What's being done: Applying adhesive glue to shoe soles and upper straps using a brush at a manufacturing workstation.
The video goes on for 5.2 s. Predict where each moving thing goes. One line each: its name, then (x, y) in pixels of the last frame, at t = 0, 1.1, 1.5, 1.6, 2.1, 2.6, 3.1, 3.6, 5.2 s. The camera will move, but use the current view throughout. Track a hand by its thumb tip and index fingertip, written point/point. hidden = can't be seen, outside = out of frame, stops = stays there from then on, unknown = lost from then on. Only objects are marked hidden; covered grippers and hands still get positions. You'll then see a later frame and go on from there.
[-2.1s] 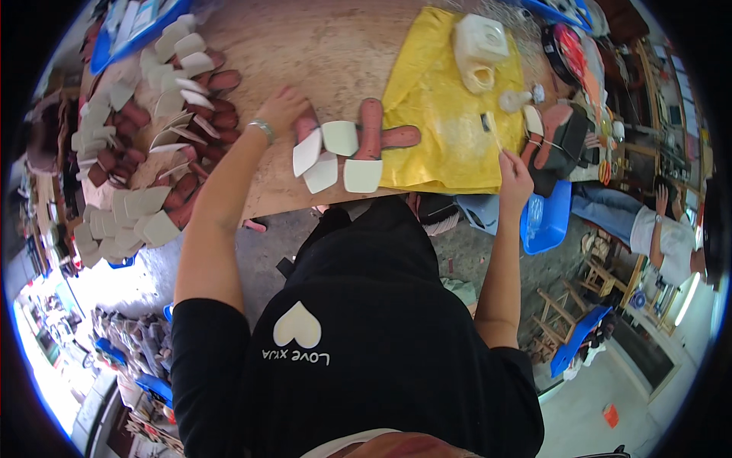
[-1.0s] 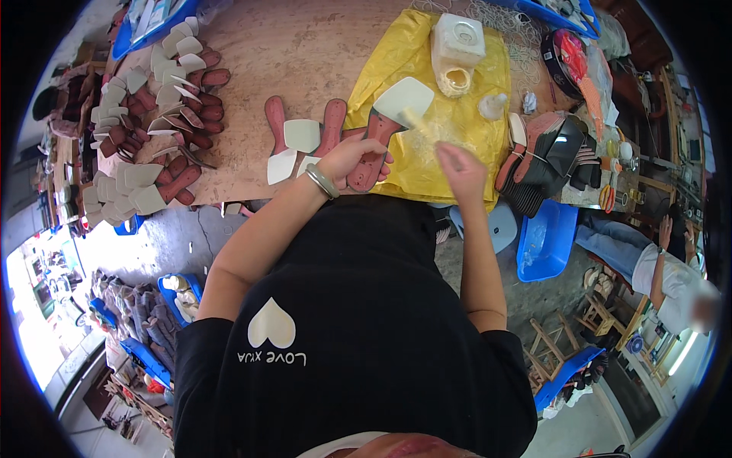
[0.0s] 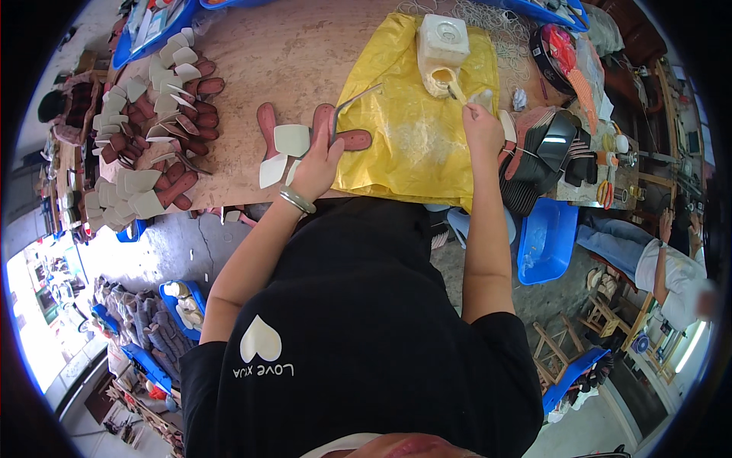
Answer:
glue brush: (460, 96) (423, 115) (384, 102) (363, 121) (403, 94) (415, 104) (350, 140) (290, 131) (461, 93)
red insole with white toe pad: (334, 121) (350, 119) (353, 131) (356, 130) (343, 131) (324, 138) (219, 148) (172, 190) (171, 187)
red insole with white toe pad: (271, 144) (271, 144) (271, 144) (271, 144) (271, 144) (271, 144) (271, 144) (271, 144) (222, 139)
left hand: (347, 145)/(333, 123) (337, 152)/(328, 121) (337, 156)/(335, 124) (337, 154)/(335, 122) (330, 158)/(324, 125) (316, 167)/(304, 140) (257, 167)/(227, 158) (194, 192)/(194, 189) (221, 164)/(224, 148)
right hand: (467, 105)/(469, 104) (440, 133)/(441, 126) (407, 112)/(406, 103) (389, 126)/(386, 116) (419, 107)/(420, 100) (434, 112)/(435, 107) (373, 140)/(374, 132) (305, 138)/(310, 130) (466, 105)/(472, 104)

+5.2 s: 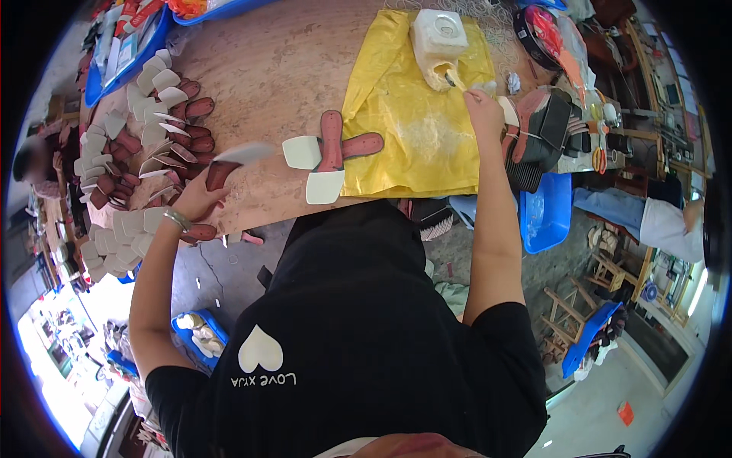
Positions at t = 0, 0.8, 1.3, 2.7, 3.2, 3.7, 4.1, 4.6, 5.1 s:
glue brush: (459, 84) (437, 121) (459, 80) (427, 107) (412, 111) (381, 89) (340, 155) (206, 177) (278, 148)
red insole with white toe pad: (225, 167) (410, 136) (404, 143) (384, 150) (371, 158) (332, 156) (268, 176) (202, 221) (184, 243)
left hand: (227, 194)/(226, 176) (404, 149)/(411, 144) (395, 151)/(403, 151) (356, 177)/(351, 144) (350, 183)/(344, 152) (326, 184)/(307, 156) (297, 190)/(269, 173) (247, 213)/(225, 214) (205, 220)/(204, 222)
right hand: (466, 95)/(469, 93) (458, 135)/(458, 129) (469, 92)/(469, 89) (446, 117)/(444, 110) (434, 120)/(434, 113) (410, 101)/(408, 93) (370, 160)/(366, 154) (235, 175)/(228, 166) (303, 154)/(301, 145)

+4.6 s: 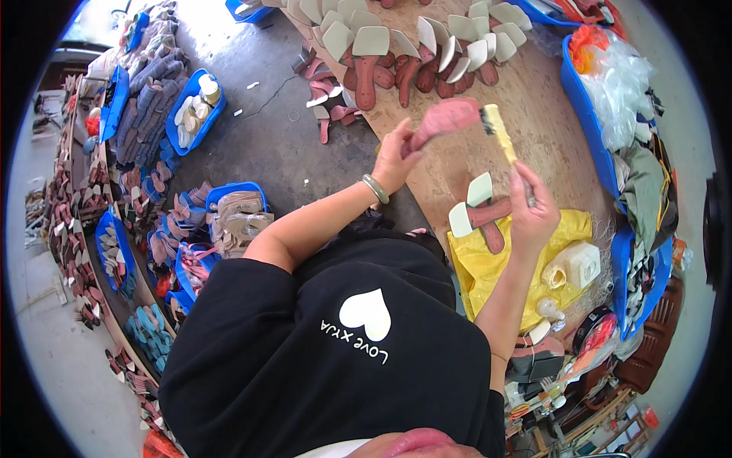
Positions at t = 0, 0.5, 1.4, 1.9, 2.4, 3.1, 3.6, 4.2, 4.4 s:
glue brush: (503, 141) (508, 189) (530, 207) (530, 289) (555, 286) (540, 294) (526, 280) (562, 302) (526, 277)
red insole with white toe pad: (436, 123) (357, 79) stops
red insole with white toe pad: (479, 215) (479, 215) (479, 215) (475, 215) (497, 202) (526, 259) (524, 278) (520, 257) (525, 257)
left hand: (422, 155)/(415, 130) (374, 94)/(370, 92) (367, 107)/(359, 109) (478, 217)/(493, 228) (491, 186)/(502, 184) (515, 267)/(514, 266) (509, 282)/(508, 282) (505, 263)/(504, 265) (512, 260)/(511, 264)
right hand: (515, 176)/(518, 166) (513, 216)/(515, 210) (528, 234)/(533, 230) (520, 309)/(523, 307) (550, 295)/(550, 296) (530, 310)/(531, 307) (515, 302)/(521, 298) (548, 311)/(552, 310) (513, 302)/(519, 298)

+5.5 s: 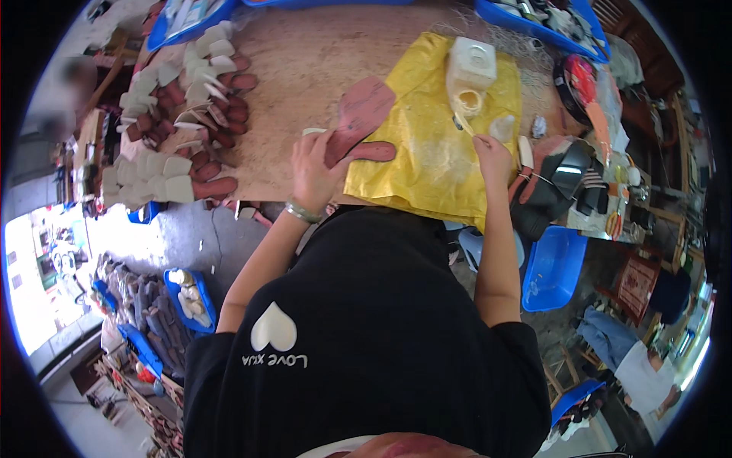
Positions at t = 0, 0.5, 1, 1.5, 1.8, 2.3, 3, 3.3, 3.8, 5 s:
glue brush: (465, 125) (425, 126) (420, 114) (403, 141) (472, 172) (468, 134) (228, 136) (192, 166) (165, 177) (478, 112)
red insole with white toe pad: (355, 123) (362, 121) (364, 153) (374, 168) (387, 147) (363, 133) (217, 196) (204, 198) (206, 187) (302, 143)
left hand: (347, 160)/(333, 132) (348, 159)/(338, 131) (340, 185)/(336, 152) (348, 194)/(352, 164) (359, 185)/(362, 155) (346, 171)/(330, 141) (227, 226)/(201, 215) (216, 228)/(190, 219) (217, 215)/(191, 205) (297, 185)/(277, 158)
right hand: (474, 141)/(476, 141) (443, 146)/(443, 138) (445, 123)/(444, 116) (425, 156)/(425, 144) (486, 186)/(488, 179) (487, 175)/(489, 163) (243, 151)/(250, 141) (206, 170)/(210, 166) (178, 183)/(176, 174) (490, 118)/(495, 117)

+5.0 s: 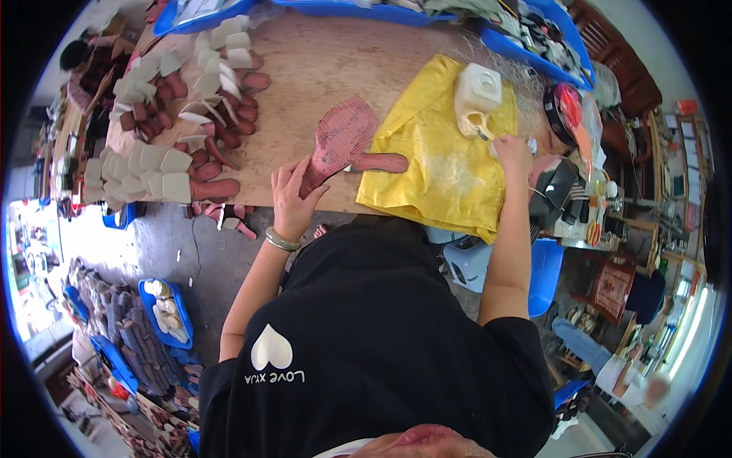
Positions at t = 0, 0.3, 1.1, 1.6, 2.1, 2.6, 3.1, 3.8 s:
glue brush: (486, 134) (480, 124) (457, 136) (444, 104) (323, 116) (393, 118) (401, 152) (392, 158)
red insole with white toe pad: (335, 147) (395, 140) (420, 137) (379, 150) (326, 176) (220, 206) (206, 189) (211, 186)
left hand: (324, 189)/(309, 158) (354, 185)/(346, 154) (378, 171)/(370, 141) (357, 189)/(342, 157) (330, 209)/(312, 177) (268, 212)/(252, 204) (234, 187)/(228, 186) (235, 194)/(228, 200)
right hand: (498, 140)/(500, 139) (488, 129)/(488, 129) (478, 157)/(475, 152) (474, 121)/(469, 115) (352, 104)/(345, 97) (417, 112)/(414, 108) (422, 154)/(421, 150) (412, 161)/(412, 156)

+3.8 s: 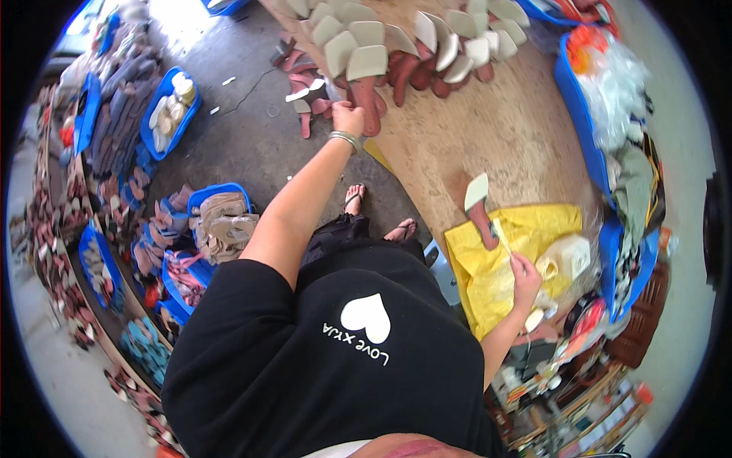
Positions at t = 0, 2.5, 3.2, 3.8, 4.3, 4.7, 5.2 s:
glue brush: (503, 240) (535, 314) (547, 269) (542, 269) (565, 275) (552, 282) (546, 267)
red insole with white toe pad: (478, 211) (454, 147) (519, 232) (531, 271) (530, 277) (527, 265) (526, 265)
left hand: (360, 108)/(347, 103) (439, 156)/(432, 140) (489, 228)/(489, 226) (511, 265)/(510, 266) (507, 273)/(507, 270) (505, 260)/(501, 258) (482, 253)/(504, 234)
right hand: (513, 260)/(515, 255) (526, 327)/(527, 325) (545, 278)/(543, 277) (534, 287)/(537, 284) (555, 289)/(558, 288) (548, 292)/(547, 289) (547, 275)/(545, 274)

